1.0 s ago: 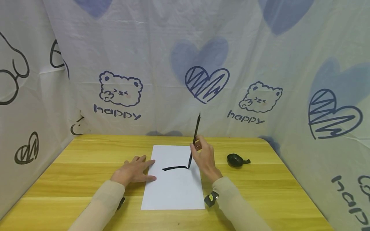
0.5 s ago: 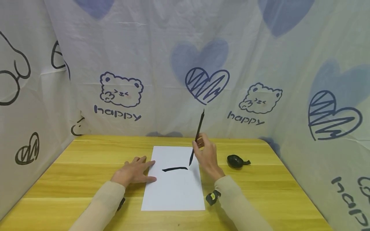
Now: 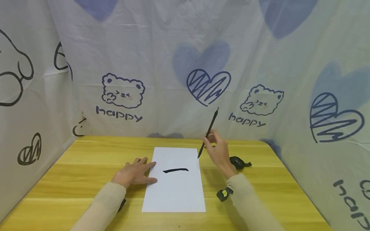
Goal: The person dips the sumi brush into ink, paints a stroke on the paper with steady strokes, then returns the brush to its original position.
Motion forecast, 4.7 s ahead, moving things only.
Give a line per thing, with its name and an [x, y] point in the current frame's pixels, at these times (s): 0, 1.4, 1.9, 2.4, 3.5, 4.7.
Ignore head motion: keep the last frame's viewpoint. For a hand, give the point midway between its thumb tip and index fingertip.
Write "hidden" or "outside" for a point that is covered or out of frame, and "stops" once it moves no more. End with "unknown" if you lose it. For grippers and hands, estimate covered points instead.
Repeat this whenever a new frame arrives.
black sumi brush: [208, 133] [244, 152] [245, 166] [246, 173] [248, 177] [247, 179]
right hand: [202, 136] [240, 150] [239, 162] [240, 168] [241, 172] [240, 161]

